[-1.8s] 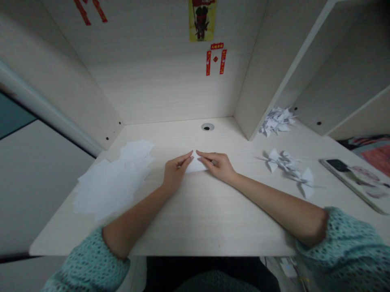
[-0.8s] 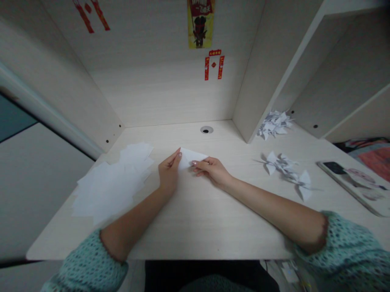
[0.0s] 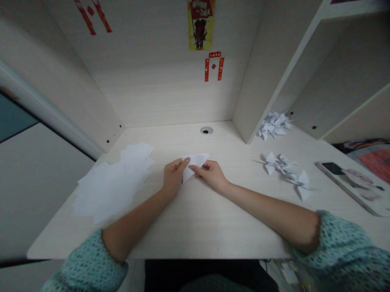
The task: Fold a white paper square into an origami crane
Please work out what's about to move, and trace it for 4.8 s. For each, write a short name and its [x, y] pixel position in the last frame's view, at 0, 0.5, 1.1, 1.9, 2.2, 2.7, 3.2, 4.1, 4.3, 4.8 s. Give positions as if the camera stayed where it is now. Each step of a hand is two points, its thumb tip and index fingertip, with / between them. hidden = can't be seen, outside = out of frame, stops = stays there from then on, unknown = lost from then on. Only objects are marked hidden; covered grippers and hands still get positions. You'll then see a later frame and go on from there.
white origami paper square: [193, 164] [193, 163] [190, 162] [193, 159] [194, 159] [196, 159] [192, 157] [199, 156] stops
left hand: [189, 160]/[190, 169] [188, 159]/[186, 171] [185, 158]/[184, 168] [197, 166]/[197, 167] [198, 167]/[198, 168] [198, 167]/[198, 169] [188, 157]/[185, 157] [193, 162]/[194, 164] [194, 163]/[194, 165] [184, 156]/[185, 158]
right hand: [191, 167]/[195, 172] [193, 164]/[196, 172] [192, 167]/[199, 173] [202, 154]/[205, 164] [210, 147]/[213, 157] [220, 142]/[214, 147] [200, 158]/[201, 150] [195, 165]/[192, 170] stops

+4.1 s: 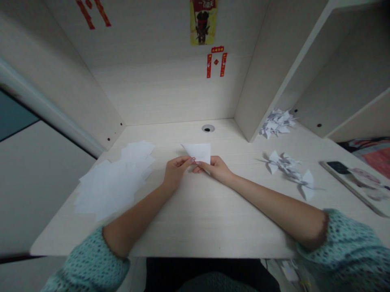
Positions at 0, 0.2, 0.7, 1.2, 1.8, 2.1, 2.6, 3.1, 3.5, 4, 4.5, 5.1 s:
white origami paper square: [200, 153] [200, 153] [199, 155] [198, 155] [200, 153] [199, 155] [200, 154] [196, 153] [196, 153] [196, 153] [194, 158] [197, 157]
left hand: [195, 160]/[195, 162] [196, 161]/[196, 163] [185, 153]/[187, 156] [179, 150]/[180, 151] [193, 160]/[194, 162] [187, 155]/[188, 158] [177, 150]/[180, 151] [191, 156]/[192, 162] [190, 156]/[192, 163] [189, 155]/[192, 158] [183, 151]/[189, 151] [193, 160]/[195, 159]
right hand: [197, 163]/[194, 168] [197, 163]/[194, 170] [194, 165]/[192, 170] [194, 166]/[192, 172] [196, 162]/[193, 169] [196, 165]/[192, 170] [196, 162]/[194, 171] [206, 151]/[196, 168] [206, 150]/[197, 164] [203, 154]/[202, 157] [199, 160]/[204, 162] [205, 152]/[204, 159]

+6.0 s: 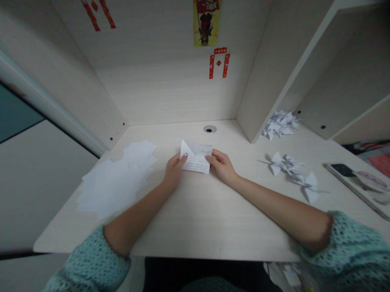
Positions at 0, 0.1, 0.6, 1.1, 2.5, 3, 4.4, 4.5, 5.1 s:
left hand: [189, 154]/[193, 154] [188, 154]/[192, 153] [186, 156]/[188, 152] [184, 155]/[186, 152] [195, 160]/[182, 146] [196, 160]/[192, 152] [196, 162]/[196, 153] [196, 162]/[196, 152] [194, 160]/[191, 150]
right hand: [206, 156]/[201, 155] [206, 157]/[201, 157] [205, 159]/[201, 154] [206, 163]/[199, 154] [205, 155]/[210, 145] [202, 160]/[200, 148] [202, 160]/[201, 152] [201, 160]/[201, 152] [198, 164]/[204, 166]

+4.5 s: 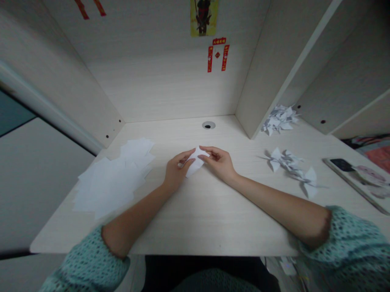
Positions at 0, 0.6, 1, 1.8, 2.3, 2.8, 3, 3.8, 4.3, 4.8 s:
white origami paper square: [196, 160] [194, 158] [193, 158] [197, 154] [199, 157] [198, 157] [198, 154] stops
left hand: [194, 159]/[195, 149] [192, 157]/[189, 147] [192, 156]/[187, 146] [198, 161]/[197, 163] [199, 164]/[195, 170] [199, 164]/[196, 167] [195, 158]/[193, 159] [195, 158]/[196, 161] [195, 158]/[194, 161] [184, 150]/[186, 154]
right hand: [200, 157]/[199, 149] [196, 161]/[203, 163] [196, 161]/[203, 167] [199, 157]/[206, 164] [212, 142]/[213, 150] [203, 152]/[202, 153] [202, 152]/[204, 156] [196, 161]/[196, 164] [195, 162]/[195, 165] [194, 164]/[195, 168]

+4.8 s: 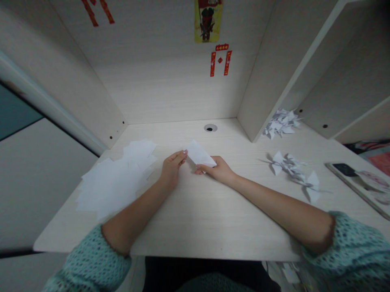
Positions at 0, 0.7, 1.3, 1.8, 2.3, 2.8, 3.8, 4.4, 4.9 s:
white origami paper square: [200, 155] [200, 156] [199, 159] [200, 155] [201, 153] [200, 154] [201, 161] [199, 164] [197, 154]
left hand: [187, 152]/[188, 156] [188, 153]/[188, 155] [180, 149]/[181, 149] [192, 159]/[194, 159] [194, 159]/[197, 161] [193, 157]/[194, 163] [194, 160]/[194, 156] [198, 161]/[200, 164] [188, 153]/[193, 156]
right hand: [196, 166]/[197, 170] [196, 167]/[197, 172] [198, 170]/[200, 175] [198, 165]/[197, 170] [198, 164]/[197, 166] [203, 157]/[197, 166] [202, 161]/[205, 163] [200, 164]/[202, 165] [207, 155]/[207, 149]

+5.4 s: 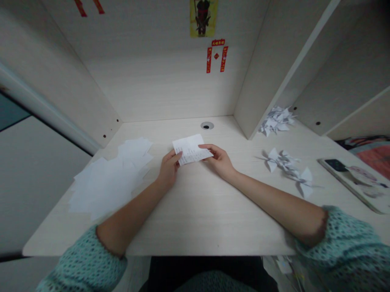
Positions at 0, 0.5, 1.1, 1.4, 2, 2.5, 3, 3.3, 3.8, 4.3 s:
white origami paper square: [192, 149] [199, 150] [196, 153] [195, 156] [193, 160] stops
left hand: [184, 152]/[187, 148] [184, 151]/[192, 152] [193, 156]/[190, 149] stops
right hand: [202, 156]/[200, 149] [206, 149]/[209, 153] [206, 150]/[208, 142] [202, 153]/[203, 145] [203, 154]/[201, 147] stops

